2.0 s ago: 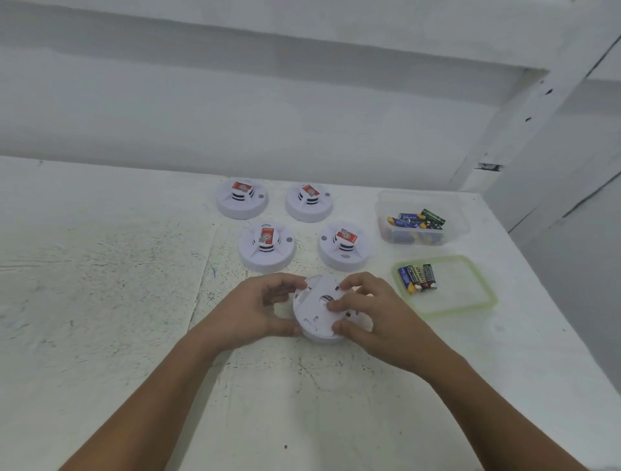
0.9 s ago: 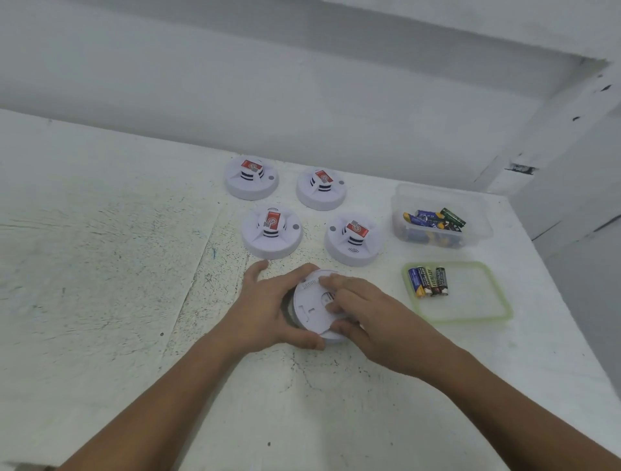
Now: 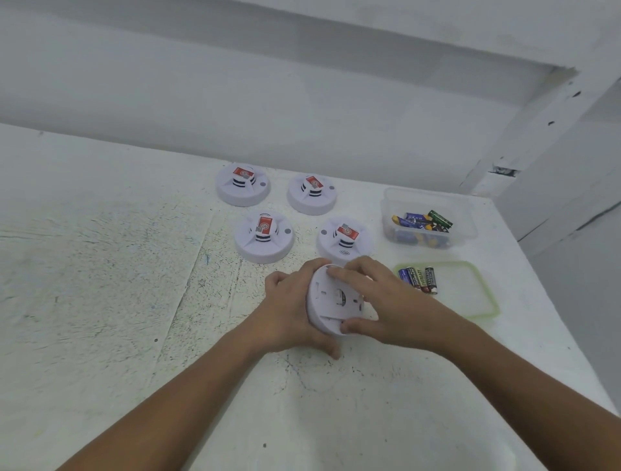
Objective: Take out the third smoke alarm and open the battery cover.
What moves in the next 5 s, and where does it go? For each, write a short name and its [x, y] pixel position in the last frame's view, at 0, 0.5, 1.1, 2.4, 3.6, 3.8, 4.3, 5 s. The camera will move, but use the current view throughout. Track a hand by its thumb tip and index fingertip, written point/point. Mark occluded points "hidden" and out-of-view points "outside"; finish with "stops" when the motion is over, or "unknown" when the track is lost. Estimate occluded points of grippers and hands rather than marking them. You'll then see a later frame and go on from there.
left hand: [343, 355]/[338, 266] [343, 333]/[337, 266] [338, 333]/[335, 278] [333, 337]/[335, 279] [342, 336]/[343, 277] [337, 333]/[340, 280] [332, 336]/[338, 281] [329, 337]/[336, 288]
right hand: [336, 321]/[324, 265] [342, 328]/[327, 273] [343, 325]/[325, 274] [345, 326]/[325, 274] [337, 317]/[322, 268] [338, 319]/[323, 274] stops

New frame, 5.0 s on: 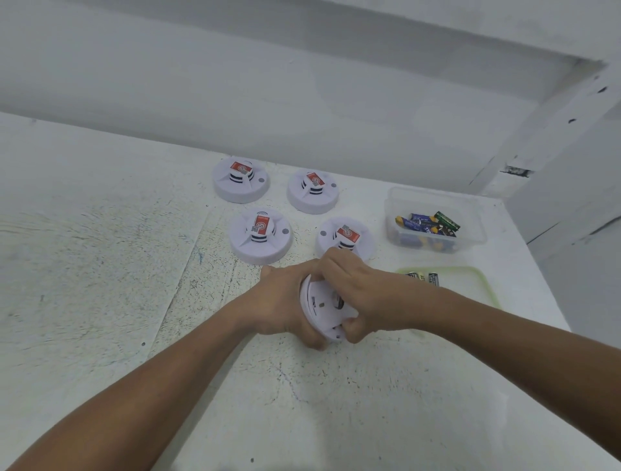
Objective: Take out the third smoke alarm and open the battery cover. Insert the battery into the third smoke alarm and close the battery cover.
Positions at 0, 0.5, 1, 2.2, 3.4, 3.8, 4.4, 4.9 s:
white round smoke alarm: [326, 307] [318, 304] [297, 310] [301, 305] [309, 303] [308, 302] [306, 303] [304, 304]
white battery cover plate: [336, 302] [340, 288] [342, 290] hidden [363, 322] stops
black and silver battery: hidden hidden [314, 307] hidden [447, 289] [453, 302] [462, 298] [462, 298]
black and silver battery: hidden hidden [304, 309] [304, 302] [315, 301] stops
left hand: [324, 344]/[333, 292] [325, 351]/[333, 263] [302, 357]/[300, 272] [322, 346]/[302, 263] [328, 343]/[302, 260] [328, 342]/[299, 260] [326, 342]/[294, 267] [316, 339]/[295, 265]
right hand: [344, 326]/[316, 280] [337, 316]/[329, 262] [355, 296]/[352, 293] [317, 283]/[320, 284] [441, 289]/[441, 281] [438, 292]/[431, 287] [378, 274]/[368, 269] [319, 303]/[322, 305]

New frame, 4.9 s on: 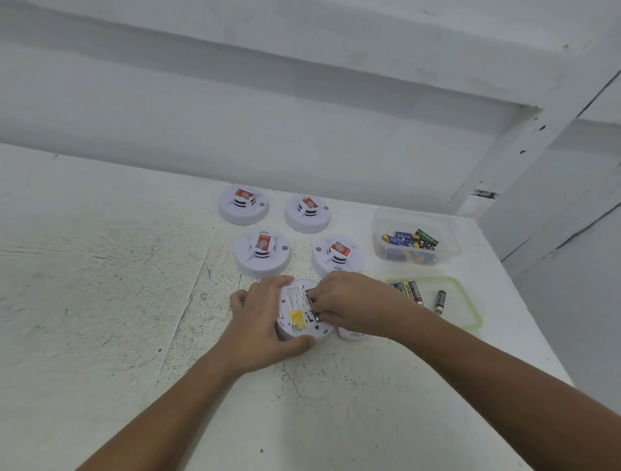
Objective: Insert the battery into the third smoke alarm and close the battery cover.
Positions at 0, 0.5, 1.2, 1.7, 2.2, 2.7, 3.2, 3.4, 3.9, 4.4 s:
black and silver battery: [312, 305] [314, 307] [417, 282] [421, 291] stops
blue and yellow battery: hidden hidden hidden hidden hidden hidden [369, 234] [337, 271] [316, 298] [315, 301]
right hand: [318, 309]/[320, 312] [324, 314]/[316, 307] [424, 288]/[419, 285] [431, 288]/[424, 291] [423, 227]/[415, 227] [396, 233]/[387, 235] [374, 232]/[368, 221] [343, 271]/[340, 265] [318, 311]/[314, 297] [322, 308]/[315, 304]

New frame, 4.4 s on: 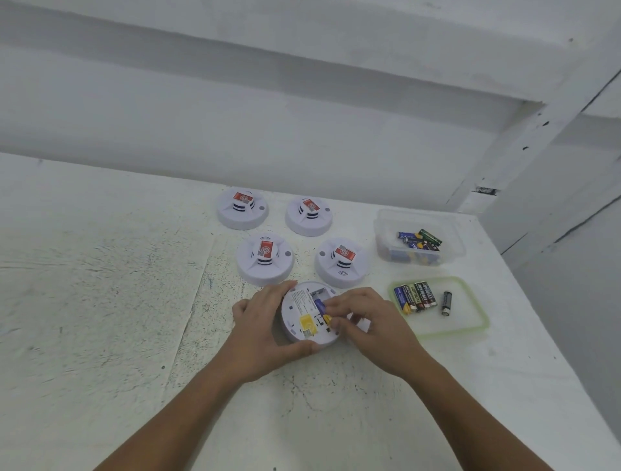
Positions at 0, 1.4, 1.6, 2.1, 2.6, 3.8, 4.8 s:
black battery with lettering: hidden hidden hidden hidden hidden [381, 237] [332, 305]
left hand: [322, 348]/[301, 282] [322, 345]/[301, 280] [323, 345]/[300, 278] [322, 347]/[303, 278] [322, 344]/[303, 276] [321, 342]/[300, 276] [338, 346]/[306, 281]
right hand: [331, 318]/[324, 314] [335, 319]/[318, 310] [333, 313]/[318, 312] [427, 227]/[413, 228] [408, 241]/[411, 239] [385, 234]/[390, 219] [320, 285]/[325, 291]

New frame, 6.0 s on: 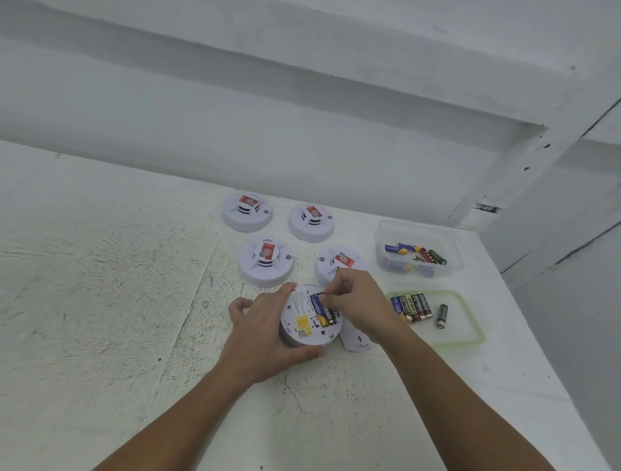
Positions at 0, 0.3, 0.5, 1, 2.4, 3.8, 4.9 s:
white battery cover plate: [355, 337] [355, 337] [350, 316] [356, 335] [305, 319] [297, 318] [298, 320]
left hand: [328, 348]/[298, 280] [327, 352]/[300, 285] [322, 354]/[304, 288] [315, 364]/[306, 298] [312, 372]/[305, 291] [316, 360]/[308, 298] [318, 357]/[306, 301]
right hand: [320, 298]/[327, 297] [344, 297]/[340, 298] [342, 325]/[347, 330] [354, 340]/[364, 347] [312, 336]/[298, 321] [302, 348]/[305, 307] [300, 345]/[311, 307]

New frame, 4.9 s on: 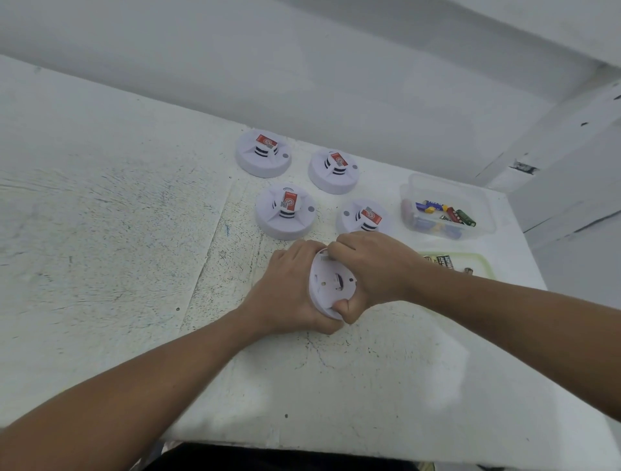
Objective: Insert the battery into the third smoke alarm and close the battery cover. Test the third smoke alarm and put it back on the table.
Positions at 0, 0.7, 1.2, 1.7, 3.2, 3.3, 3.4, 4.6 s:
white round smoke alarm: [332, 285] [331, 285] [337, 276] [353, 250] [344, 264] [345, 265] [344, 264] [342, 261]
white battery cover plate: [339, 282] [337, 281] [342, 268] hidden hidden hidden hidden hidden
left hand: [346, 318]/[332, 258] [341, 322]/[335, 260] [350, 283]/[341, 275] [338, 245]/[338, 240] [335, 258]/[334, 248] [332, 258]/[334, 248] [332, 259]/[333, 249] [325, 265]/[327, 231]
right hand: [328, 304]/[337, 264] [341, 302]/[340, 263] [350, 309]/[351, 271] [382, 246]/[366, 247] [369, 252]/[352, 270] [369, 252]/[352, 269] [369, 251]/[351, 268] [364, 276]/[369, 242]

